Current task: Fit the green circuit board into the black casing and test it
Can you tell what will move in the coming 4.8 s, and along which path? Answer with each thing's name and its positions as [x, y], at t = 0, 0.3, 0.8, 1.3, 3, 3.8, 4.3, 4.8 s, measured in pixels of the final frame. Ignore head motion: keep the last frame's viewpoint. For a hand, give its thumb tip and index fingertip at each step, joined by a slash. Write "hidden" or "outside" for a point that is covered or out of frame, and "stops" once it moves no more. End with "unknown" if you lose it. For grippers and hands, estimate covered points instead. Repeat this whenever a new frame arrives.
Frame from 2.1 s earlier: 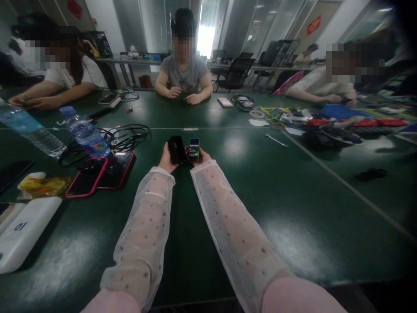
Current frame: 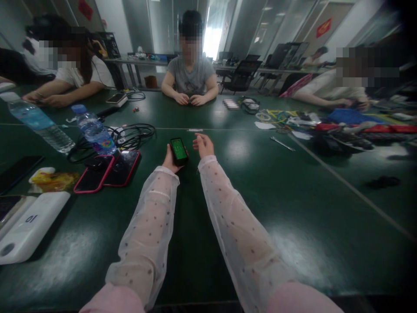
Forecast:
black plastic casing: [179, 151] [178, 152] [179, 152] [179, 152] [198, 149] [199, 147] [190, 136] [181, 150]
green circuit board: [179, 150] [178, 150] [179, 150] [179, 150] hidden hidden [200, 150] [200, 149]
left hand: [170, 144]/[185, 146] [169, 144]/[184, 146] [169, 144]/[185, 146] [170, 143]/[187, 147] [206, 152]/[196, 149] [207, 150]/[200, 145] [190, 137]/[185, 132] [172, 141]/[186, 147]
right hand: [197, 137]/[196, 135] [206, 147]/[201, 146] [206, 148]/[201, 146] [206, 148]/[200, 146] [202, 146]/[197, 148] [204, 147]/[197, 145] stops

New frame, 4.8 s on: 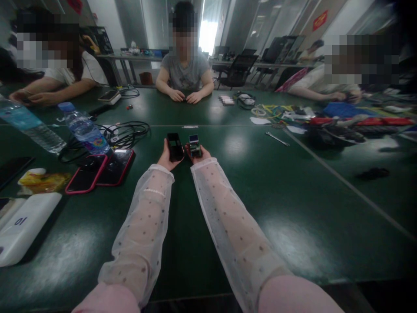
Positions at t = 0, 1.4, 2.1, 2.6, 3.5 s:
green circuit board: [194, 146] [182, 139] [174, 145] [180, 147] [183, 146]
right hand: [199, 145]/[192, 141] [179, 141]/[182, 129] [196, 146]/[193, 143] [197, 145]/[193, 143] [193, 144]/[190, 141]

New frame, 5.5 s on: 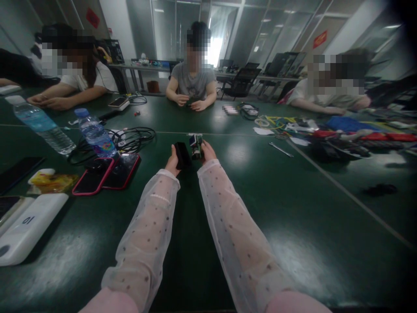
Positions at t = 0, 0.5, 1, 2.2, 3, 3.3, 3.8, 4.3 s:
black plastic casing: hidden hidden [180, 155] [185, 156] [193, 150] [180, 153] stops
green circuit board: [196, 146] [187, 147] [182, 150] [189, 157] [197, 156] [200, 156] stops
right hand: [200, 143]/[200, 138] [186, 148]/[190, 137] [187, 147]/[188, 139] [203, 150]/[196, 149] unknown

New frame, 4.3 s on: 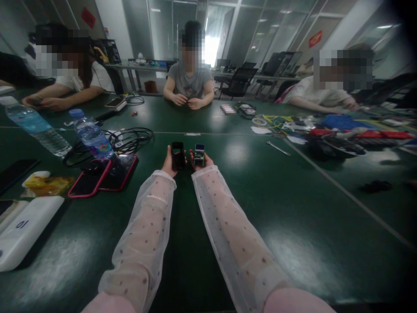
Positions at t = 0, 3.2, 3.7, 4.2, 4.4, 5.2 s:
black plastic casing: [178, 156] [184, 155] [194, 152] [193, 145] [189, 145] [176, 155]

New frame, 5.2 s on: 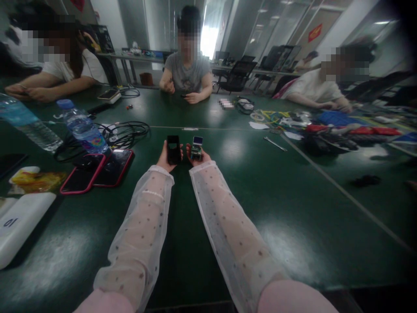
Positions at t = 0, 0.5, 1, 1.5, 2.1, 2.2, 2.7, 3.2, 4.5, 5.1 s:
green circuit board: [196, 149] [195, 150] [197, 149] [196, 148] [196, 147] [196, 147] [181, 141] [181, 143] [174, 148] [177, 149]
right hand: [199, 147]/[192, 143] [198, 147]/[191, 144] [198, 147]/[192, 144] [199, 147]/[192, 144] [199, 144]/[198, 142] [200, 143]/[200, 140] [184, 138]/[186, 131] [177, 144]/[181, 136] [201, 147]/[197, 146] [200, 147]/[196, 145]

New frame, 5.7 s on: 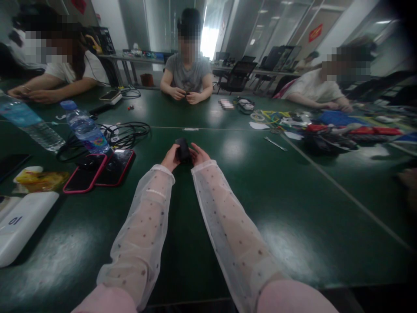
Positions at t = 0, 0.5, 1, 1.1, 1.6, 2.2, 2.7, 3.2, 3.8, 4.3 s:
black plastic casing: [183, 150] [191, 147] [193, 147] [193, 147] [193, 146] [192, 139] [178, 146] stops

